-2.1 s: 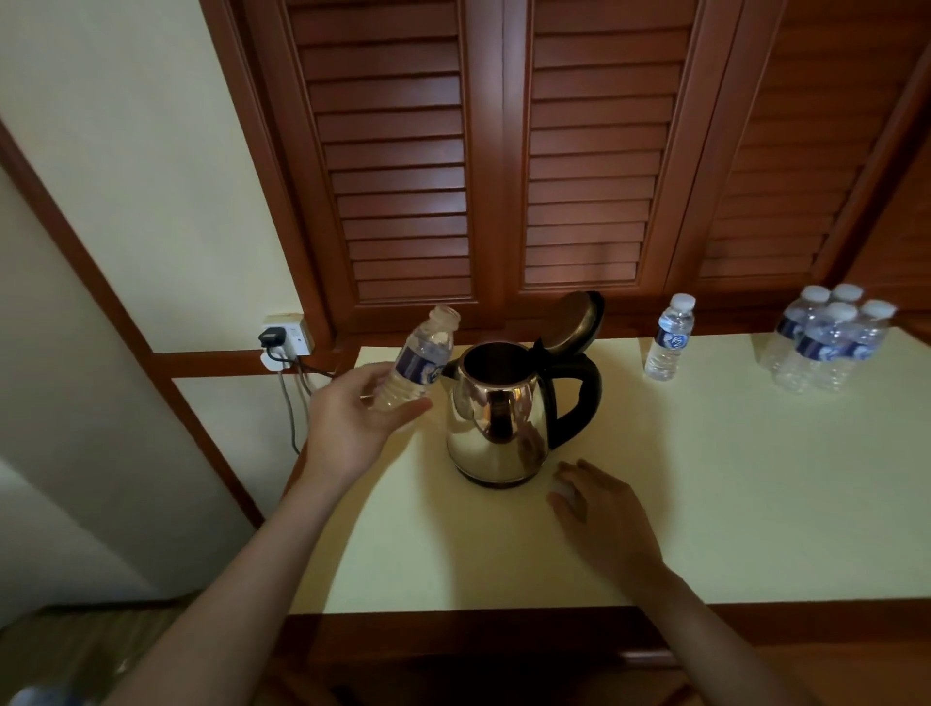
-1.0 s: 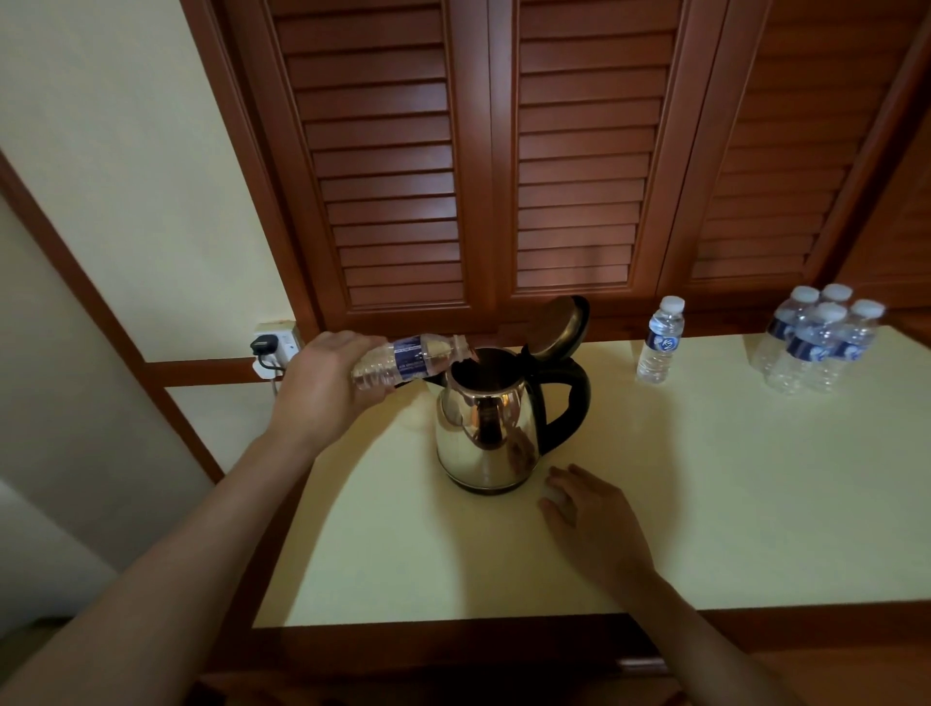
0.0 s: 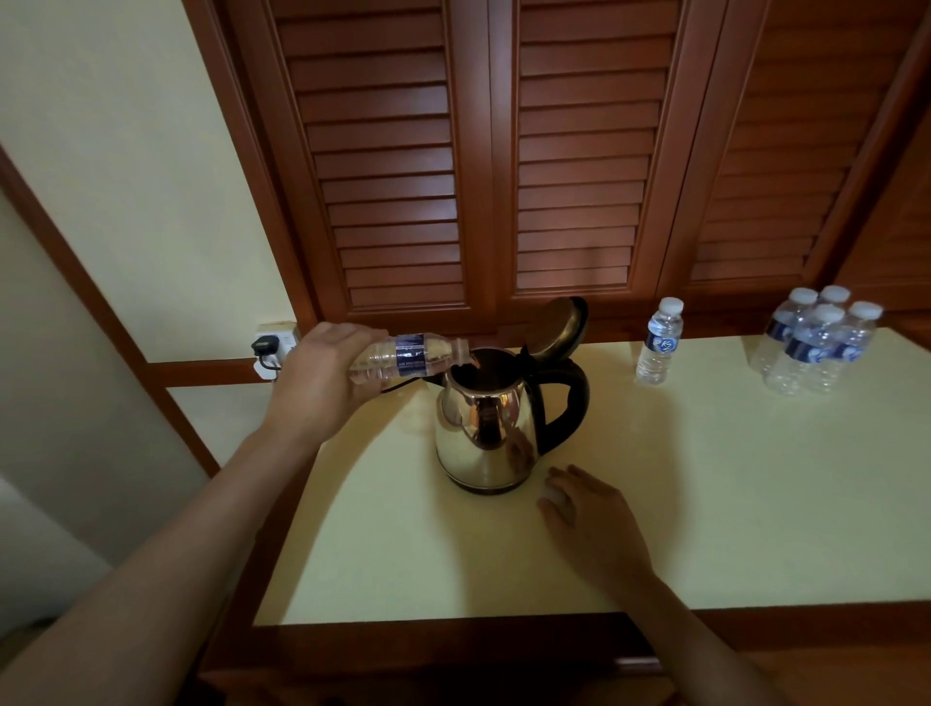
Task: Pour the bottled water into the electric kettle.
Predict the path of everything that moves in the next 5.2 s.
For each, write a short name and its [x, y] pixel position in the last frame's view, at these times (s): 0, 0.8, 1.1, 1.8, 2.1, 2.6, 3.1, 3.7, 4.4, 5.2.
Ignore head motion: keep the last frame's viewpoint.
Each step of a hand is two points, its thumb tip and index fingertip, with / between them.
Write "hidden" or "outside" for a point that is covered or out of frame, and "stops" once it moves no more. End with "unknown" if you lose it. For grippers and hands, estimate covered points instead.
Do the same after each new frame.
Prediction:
small clear water bottle with blue label: [409, 355] [412, 351] [413, 351] [428, 341] [444, 330] [428, 344] [423, 481] [450, 496] [453, 503] [589, 462]
white bottle cap: [553, 496] [553, 496] [553, 496] [553, 496] [553, 496] [553, 496] [557, 493] [462, 429] [448, 455] [588, 411]
left hand: [379, 383]/[382, 335] [381, 375]/[385, 323] [381, 376]/[388, 324] [385, 354]/[408, 311] [407, 313]/[435, 288] [386, 353]/[396, 315] [451, 515]/[422, 499] [468, 531]/[451, 498] [467, 538]/[455, 521] [613, 512]/[583, 492]
right hand: [547, 502]/[548, 476] [547, 502]/[549, 473] [547, 503]/[549, 475] [547, 504]/[549, 477] [548, 502]/[549, 477] [547, 502]/[549, 475] [542, 501]/[558, 488] [460, 439]/[455, 411] [419, 463]/[460, 447] [583, 453]/[601, 412]

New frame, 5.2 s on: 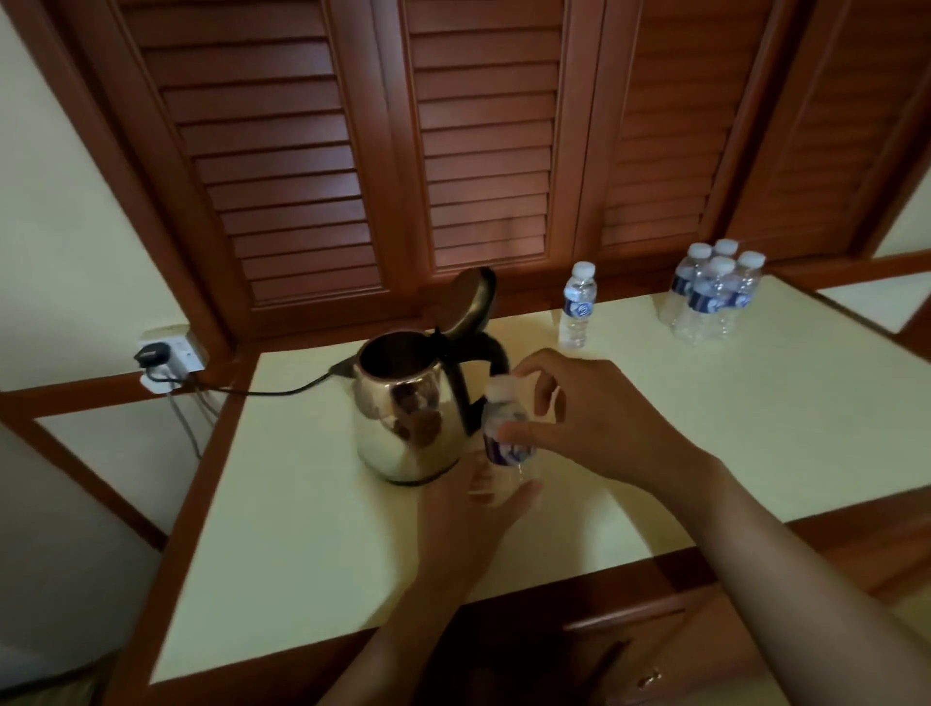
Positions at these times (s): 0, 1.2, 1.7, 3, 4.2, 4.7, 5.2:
small clear water bottle with blue label: [508, 440] [756, 316] stops
small clear water bottle with blue label: [577, 307] [577, 307] [577, 307] [599, 365] [352, 464] [376, 464] [336, 444]
white bottle cap: [502, 387] [770, 280] stops
white bottle cap: [583, 271] [583, 271] [583, 271] [608, 313] [318, 412] [366, 409] [483, 464]
left hand: [538, 485]/[508, 469] [656, 406]/[596, 372] [657, 404]/[595, 372] [622, 400]/[601, 374] [364, 512]/[327, 477] [386, 509]/[354, 475] [353, 479]/[327, 451]
right hand: [498, 432]/[515, 386] [750, 331]/[767, 318] [723, 346]/[748, 321] [606, 353]/[604, 339] [272, 396]/[358, 395] [351, 411]/[344, 409] [472, 476]/[469, 463]

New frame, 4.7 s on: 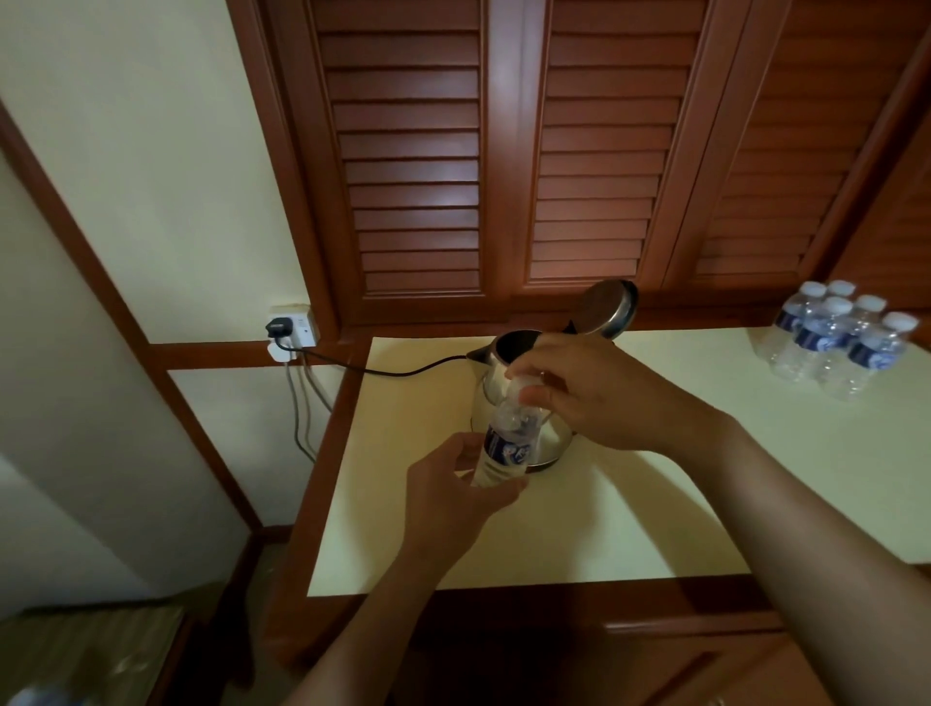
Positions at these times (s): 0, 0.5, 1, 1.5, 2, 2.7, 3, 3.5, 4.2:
small clear water bottle with blue label: [508, 443] [471, 420] [449, 356] [445, 330] [451, 333] [453, 333] [454, 331] [457, 331] [464, 323]
white bottle cap: [527, 389] [595, 461] [594, 483] stops
left hand: [523, 482]/[497, 447] [492, 451]/[467, 424] [468, 389]/[444, 358] [447, 364]/[434, 321] [434, 363]/[430, 316] [431, 359]/[432, 313] [428, 360]/[433, 312] [429, 359]/[437, 310] [434, 343]/[444, 300]
right hand: [520, 388]/[509, 386] [588, 468]/[583, 457] [588, 498]/[588, 475] [591, 491]/[589, 462] stops

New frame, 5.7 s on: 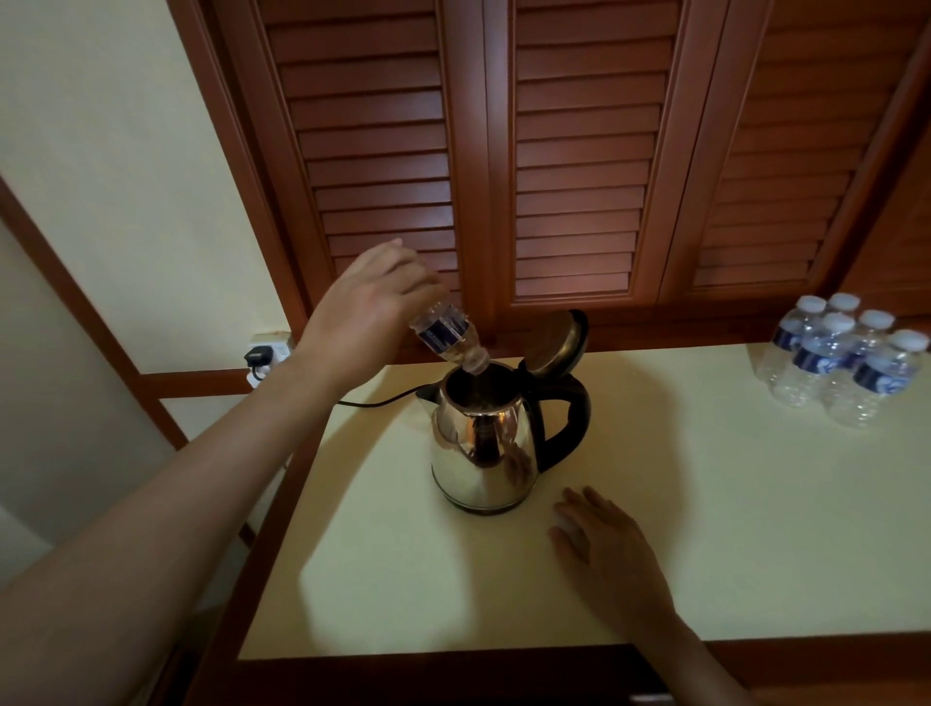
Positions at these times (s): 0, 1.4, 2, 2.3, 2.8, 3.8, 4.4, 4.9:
small clear water bottle with blue label: [441, 329] [420, 356] [455, 526] [459, 527] [462, 530] [461, 534] [467, 531] [688, 459]
white bottle cap: [564, 525] [564, 525] [565, 525] [488, 471] [454, 486] [436, 493] [454, 489] [695, 405]
left hand: [410, 314]/[436, 285] [408, 386]/[393, 339] [475, 559]/[447, 523] [476, 561]/[453, 518] [475, 564]/[456, 517] [466, 570]/[454, 552] [474, 568]/[462, 550] [708, 513]/[686, 472]
right hand: [558, 531]/[557, 507] [552, 532]/[560, 507] [545, 535]/[559, 522] [477, 481]/[473, 446] [459, 493]/[423, 475] [415, 500]/[455, 503] [430, 492]/[471, 483] [696, 493]/[707, 443]

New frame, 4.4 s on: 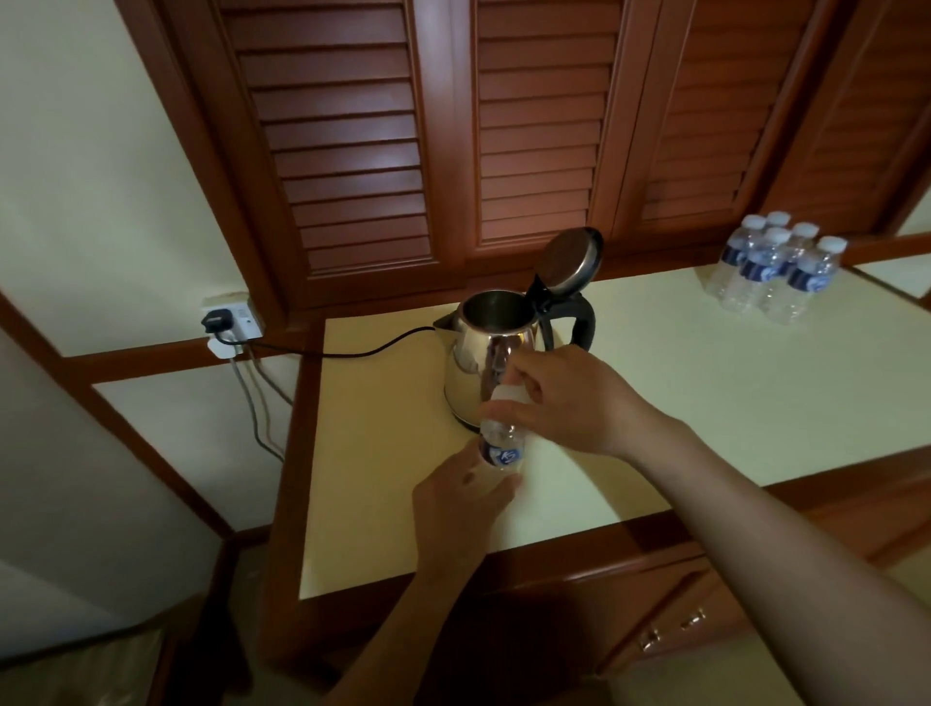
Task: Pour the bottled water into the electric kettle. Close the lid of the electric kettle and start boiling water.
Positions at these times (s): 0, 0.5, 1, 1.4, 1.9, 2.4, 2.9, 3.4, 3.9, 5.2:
small clear water bottle with blue label: [502, 445] [686, 354] [811, 307] [792, 305] [782, 293] stops
white bottle cap: [509, 396] [702, 300] [841, 263] [820, 264] [812, 253] [811, 248] [810, 247] [810, 247] hidden hidden
left hand: [515, 475]/[501, 462] [706, 396]/[688, 364] [764, 344]/[705, 312] [746, 345]/[681, 320] [744, 345]/[681, 320] [747, 343]/[684, 318] [756, 328]/[724, 306] [614, 385]/[573, 365] [517, 406]/[458, 360] [508, 401]/[443, 361]
right hand: [486, 403]/[516, 392] [706, 375]/[703, 337] [810, 325]/[835, 302] [794, 318]/[814, 307] [785, 310]/[808, 305] [787, 305]/[806, 306] [782, 315]/[806, 319] [683, 334]/[689, 334] [587, 380]/[588, 375] [474, 328]/[470, 281]

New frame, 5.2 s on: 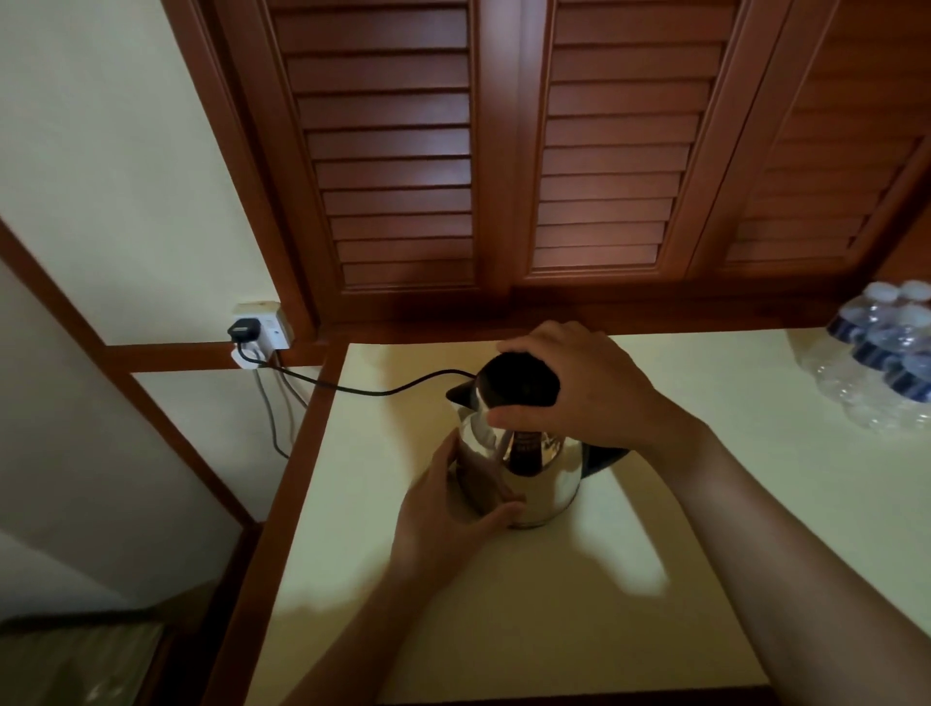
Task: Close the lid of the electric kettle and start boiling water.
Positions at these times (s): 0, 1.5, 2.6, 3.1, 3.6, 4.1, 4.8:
steel electric kettle with black handle and lid: [519, 444] [527, 447] [538, 351] [527, 350] [524, 340] [523, 339] [530, 352]
left hand: [525, 505]/[459, 427] [523, 475]/[487, 405] [543, 381]/[513, 323] [521, 391]/[499, 335] [527, 374]/[493, 314] [523, 377]/[490, 319] [523, 392]/[500, 327]
right hand: [492, 417]/[499, 347] [632, 380]/[627, 415] [626, 289]/[626, 310] [611, 286]/[614, 309] [607, 279]/[607, 298] [602, 274]/[604, 294] [617, 285]/[612, 315]

